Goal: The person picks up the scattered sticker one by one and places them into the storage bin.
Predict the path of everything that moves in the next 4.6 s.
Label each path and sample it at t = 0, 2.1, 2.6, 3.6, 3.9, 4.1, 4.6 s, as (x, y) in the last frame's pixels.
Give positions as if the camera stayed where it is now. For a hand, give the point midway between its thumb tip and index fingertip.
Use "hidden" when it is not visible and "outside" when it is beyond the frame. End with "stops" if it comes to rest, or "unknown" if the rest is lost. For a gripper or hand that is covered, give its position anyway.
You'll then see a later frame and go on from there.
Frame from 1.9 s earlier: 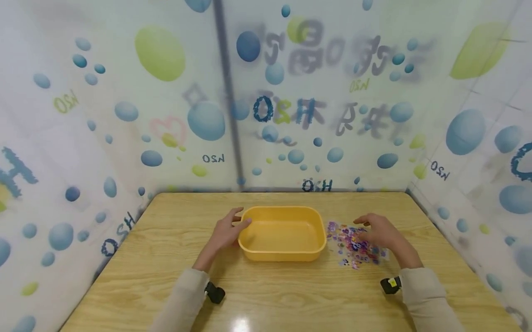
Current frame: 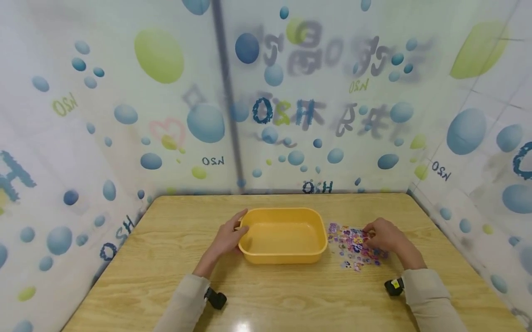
clear sticker sheet with dark purple character: (357, 245) (358, 241) (357, 231) (352, 216) (346, 216) (342, 216) (327, 213)
right hand: (359, 239) (369, 226) (367, 216) (367, 204) (362, 202) (356, 201) (336, 198)

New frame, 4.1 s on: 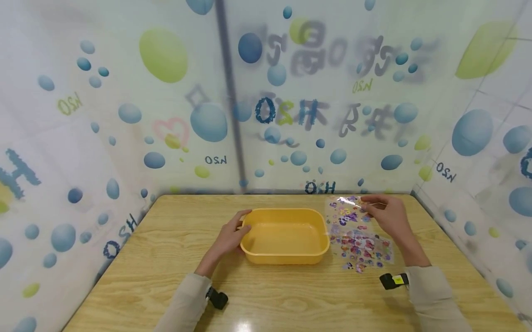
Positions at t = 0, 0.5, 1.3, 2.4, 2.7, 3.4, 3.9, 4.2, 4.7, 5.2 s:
clear sticker sheet with dark purple character: (345, 217) (329, 213) (301, 221) (286, 232) (287, 235) (285, 238) stops
right hand: (358, 202) (339, 198) (305, 204) (287, 216) (288, 218) (292, 225) (290, 228) (290, 230) (291, 226) (320, 219)

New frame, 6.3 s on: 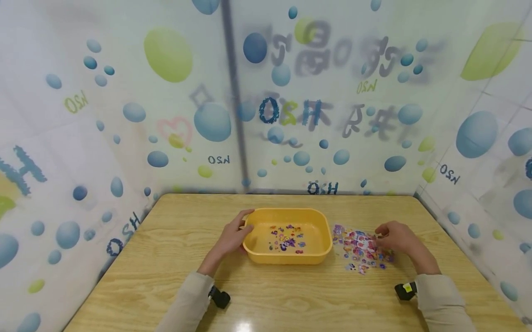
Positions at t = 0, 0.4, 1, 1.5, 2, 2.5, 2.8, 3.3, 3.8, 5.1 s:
clear sticker sheet with small pink stickers: (362, 245) (363, 245) (363, 245) (362, 243) (362, 244) (362, 242) (361, 241) (360, 240) (362, 235) (361, 226)
right hand: (371, 237) (371, 241) (370, 240) (370, 240) (374, 237) (373, 236) (372, 235) (371, 232) (374, 226) (375, 216)

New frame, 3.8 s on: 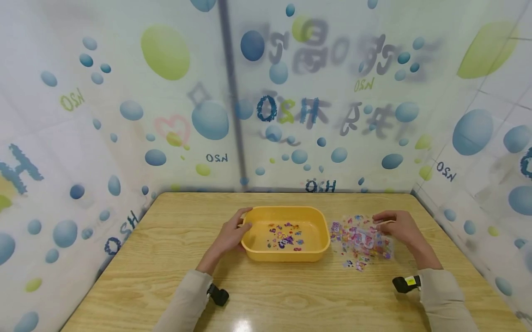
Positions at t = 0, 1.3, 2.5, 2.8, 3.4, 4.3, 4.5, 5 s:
clear sticker sheet with small pink stickers: (359, 232) (359, 223) (339, 215) (325, 214) (304, 219) (286, 228) (283, 230) (283, 233)
right hand: (371, 224) (372, 214) (349, 207) (334, 204) (311, 206) (288, 213) stops

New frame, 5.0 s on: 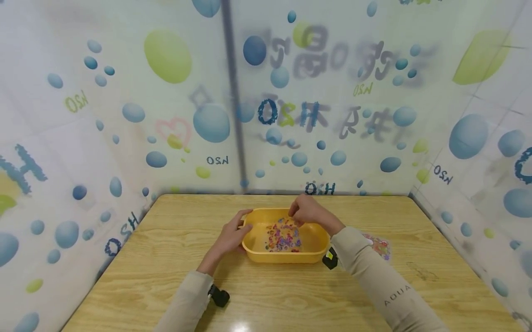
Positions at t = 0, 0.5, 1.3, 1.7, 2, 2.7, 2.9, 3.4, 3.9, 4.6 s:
right hand: (287, 217) (289, 223) (292, 233) (292, 233) (292, 227) (320, 215) (331, 217) (351, 225) (372, 236) (371, 241)

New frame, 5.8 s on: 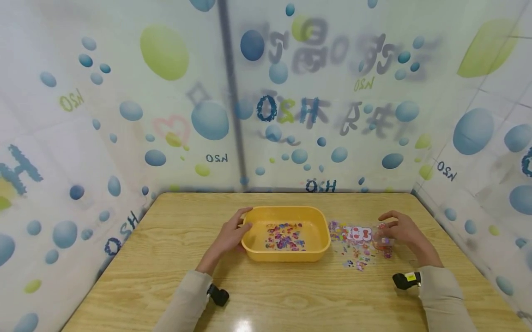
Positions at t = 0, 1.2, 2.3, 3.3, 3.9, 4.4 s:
long sticker sheet with white bunny and red bow: (359, 234) (366, 209) (348, 205) (308, 212) (290, 222) (281, 229)
right hand: (376, 225) (385, 207) (368, 201) (323, 204) (300, 209) (289, 212)

